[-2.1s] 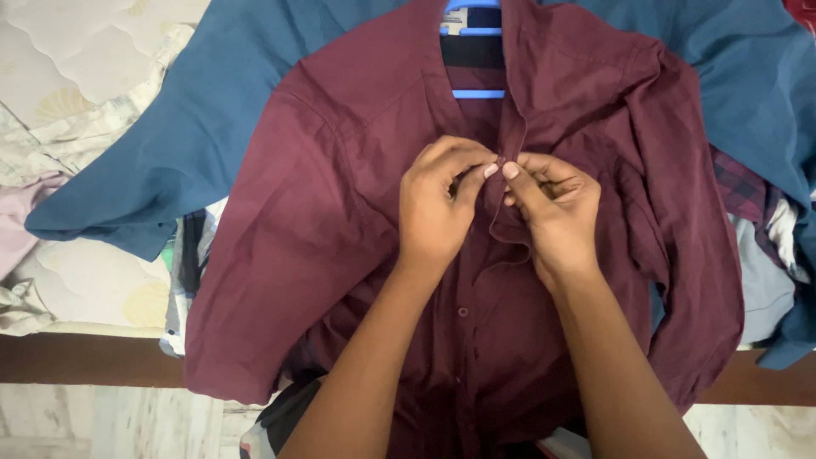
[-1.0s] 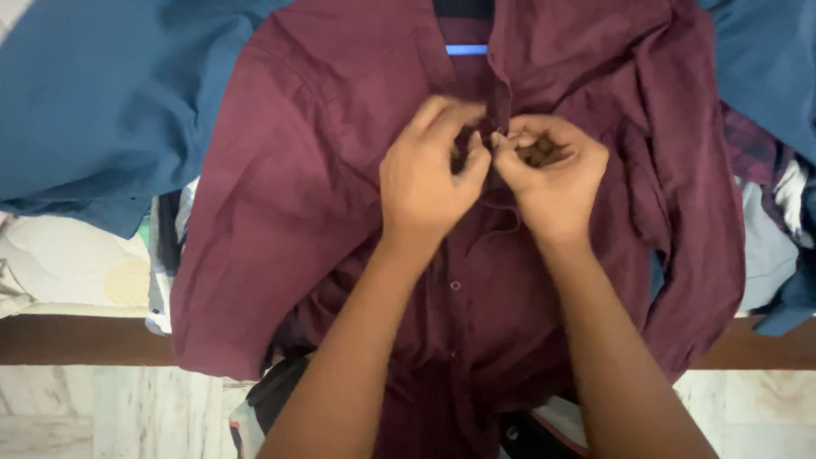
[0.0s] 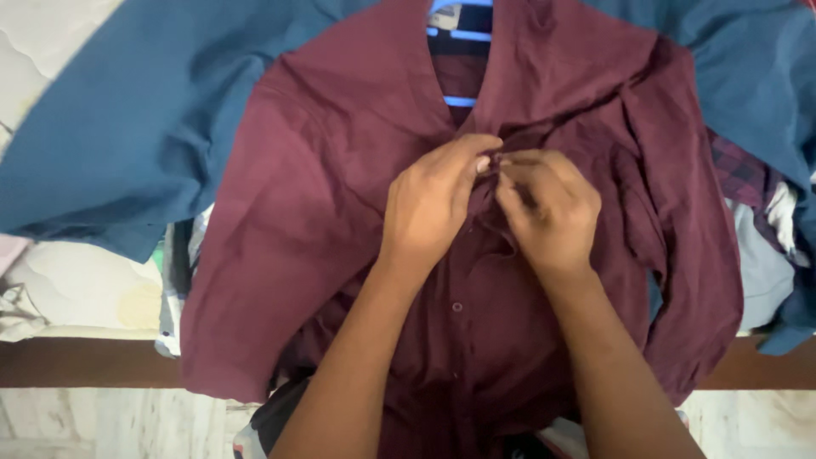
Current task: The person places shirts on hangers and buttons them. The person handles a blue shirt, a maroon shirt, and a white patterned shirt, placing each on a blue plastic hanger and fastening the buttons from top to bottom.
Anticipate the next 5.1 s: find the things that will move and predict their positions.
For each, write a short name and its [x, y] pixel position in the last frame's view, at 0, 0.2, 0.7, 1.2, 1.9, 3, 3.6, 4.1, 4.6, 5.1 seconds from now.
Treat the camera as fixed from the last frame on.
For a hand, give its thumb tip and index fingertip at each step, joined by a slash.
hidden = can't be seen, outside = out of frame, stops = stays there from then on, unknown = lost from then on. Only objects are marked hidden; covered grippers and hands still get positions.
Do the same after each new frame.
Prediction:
maroon button-up shirt: [469, 232] [468, 234] [472, 219] [457, 193] [483, 152] [514, 181] [509, 166] [514, 173] stops
blue plastic hanger: [462, 34] [462, 34] [462, 34] outside outside stops
left hand: [480, 157]/[488, 139] [475, 163]/[489, 149] [465, 127]/[474, 110] [432, 110]/[431, 94] [466, 161]/[463, 143] [497, 140]/[494, 136] [509, 127]/[503, 123] [522, 136]/[527, 107] [510, 132]/[514, 118] [515, 133]/[521, 114]
right hand: [500, 174]/[507, 167] [495, 177]/[503, 173] [503, 187]/[507, 171] outside [501, 126]/[532, 89] [541, 125]/[550, 126] [557, 116]/[563, 111] [533, 125]/[540, 119] [530, 131]/[542, 130] [530, 133]/[529, 126]

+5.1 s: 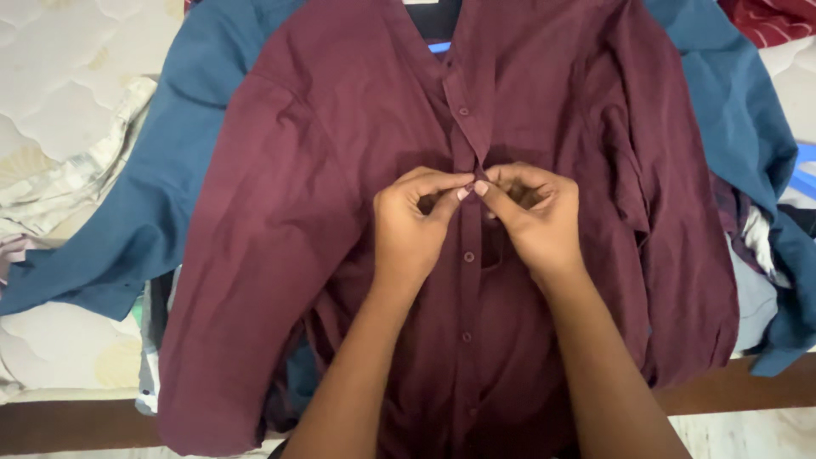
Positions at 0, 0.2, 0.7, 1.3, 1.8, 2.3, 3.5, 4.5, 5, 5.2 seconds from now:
maroon button-up shirt: [471, 221] [468, 221] [465, 221] [467, 226] [465, 227] [465, 228] [455, 213] [473, 135] [485, 173] [481, 172]
blue plastic hanger: [439, 46] [439, 46] [439, 46] [439, 46] [439, 46] [439, 46] [439, 46] outside outside outside
left hand: [464, 188]/[467, 171] [461, 185]/[463, 170] [460, 184]/[457, 171] [466, 188]/[474, 177] [465, 191]/[482, 161] [457, 184]/[458, 182] [404, 157]/[413, 130] [382, 146]/[374, 123] [388, 217]/[371, 193] [382, 350]/[327, 331]
right hand: [480, 186]/[479, 179] [480, 185]/[479, 174] [478, 187]/[476, 174] [475, 188]/[486, 176] [472, 194]/[481, 182] [473, 191]/[481, 191] [465, 180]/[474, 203] outside [601, 236]/[646, 213] [605, 314]/[630, 304]

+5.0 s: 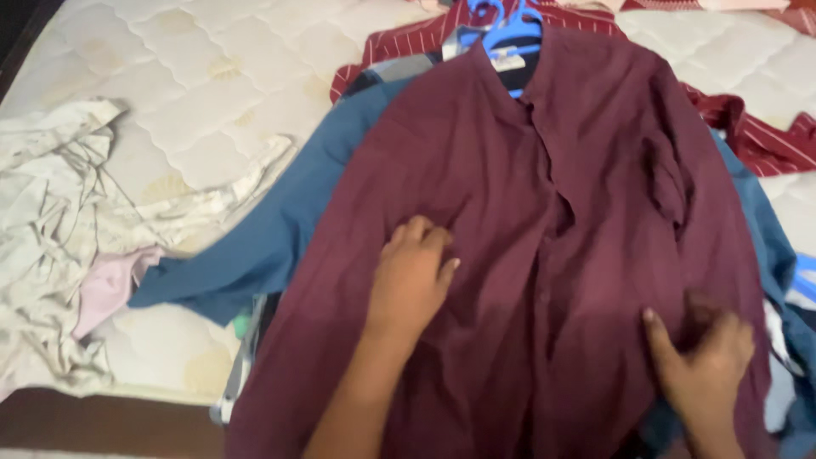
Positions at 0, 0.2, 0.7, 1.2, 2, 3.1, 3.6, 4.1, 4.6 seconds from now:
maroon button-up shirt: [542, 240] [538, 238] [524, 249] [532, 244] [536, 239] [543, 245] [542, 248] [539, 246] [533, 249]
left hand: [458, 262]/[447, 240] [434, 378]/[388, 352] [310, 410]/[289, 402] [528, 318]/[525, 247] [526, 289]/[521, 228] [541, 307]/[534, 261] [537, 301]/[532, 256] [541, 290]/[529, 251] [536, 268]/[541, 239]
right hand: [641, 312]/[685, 297] [641, 387]/[665, 384] [643, 399]/[659, 407] [557, 265]/[559, 241] [556, 261]/[577, 241] [623, 336]/[637, 268] [709, 441]/[728, 416] outside [562, 282]/[576, 269]

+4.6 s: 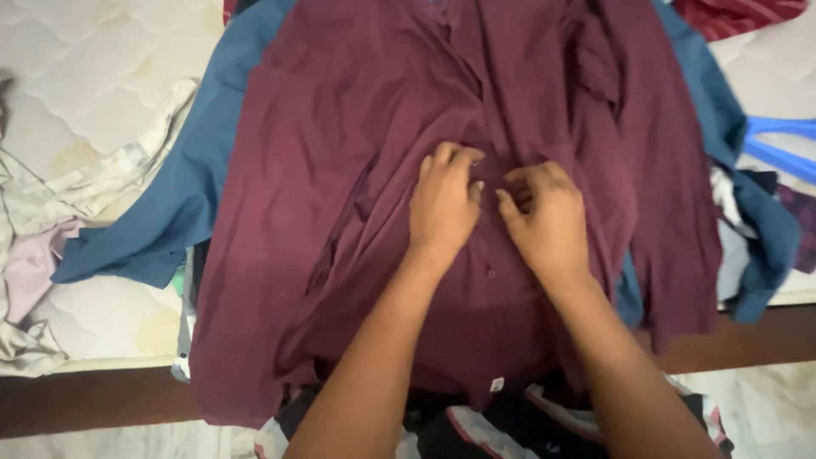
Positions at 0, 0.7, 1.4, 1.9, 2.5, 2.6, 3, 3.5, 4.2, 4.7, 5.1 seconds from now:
left hand: [478, 186]/[477, 155] [471, 177]/[470, 173] [486, 176]/[486, 162] [479, 172]/[479, 160] [484, 173]/[480, 164] [486, 174]/[481, 165] [485, 171]/[484, 163] [483, 171]/[482, 160] [485, 166]/[480, 159] [481, 169]/[486, 156] [486, 169]/[487, 156]
right hand: [502, 193]/[514, 176] [515, 173]/[519, 163] [495, 174]/[492, 163] [512, 178]/[511, 152] [501, 175]/[510, 168] [502, 175]/[510, 169] [504, 168]/[510, 167] [500, 171]/[503, 165] [496, 171]/[497, 160] [494, 171]/[498, 164] [497, 166]/[502, 157]

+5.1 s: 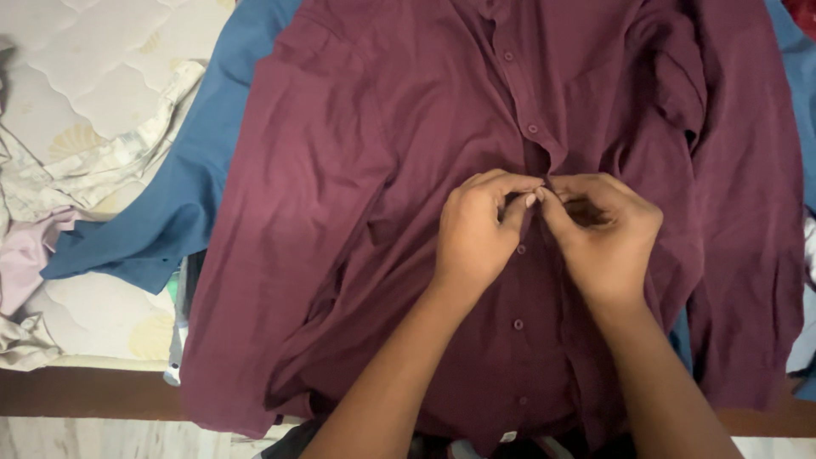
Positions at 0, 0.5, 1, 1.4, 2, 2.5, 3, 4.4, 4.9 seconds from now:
left hand: [533, 196]/[535, 180] [527, 193]/[544, 157] [526, 199]/[541, 172] [532, 196]/[534, 185] [537, 194]/[540, 181] [531, 189]/[537, 175] [540, 187]/[545, 170] [514, 255]/[521, 232] [519, 238]/[518, 228]
right hand: [545, 191]/[553, 181] [542, 193]/[549, 184] [549, 196]/[556, 185] [547, 195]/[558, 190] [551, 194]/[558, 188] [577, 200]/[561, 178] [579, 196]/[563, 178] [533, 267]/[553, 245] [544, 237]/[541, 232]

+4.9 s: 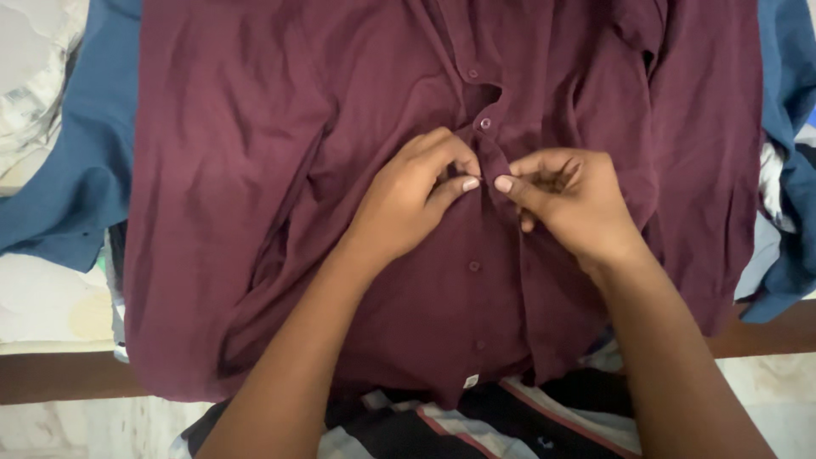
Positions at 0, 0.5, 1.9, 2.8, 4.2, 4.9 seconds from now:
left hand: [474, 186]/[471, 175] [477, 181]/[482, 159] [479, 186]/[477, 177] [482, 186]/[479, 178] [480, 167]/[473, 154] [472, 168]/[483, 156]
right hand: [502, 183]/[499, 178] [503, 180]/[497, 168] [500, 179]/[501, 170] [499, 181]/[499, 179] [501, 176]/[496, 159] [493, 173]/[495, 160]

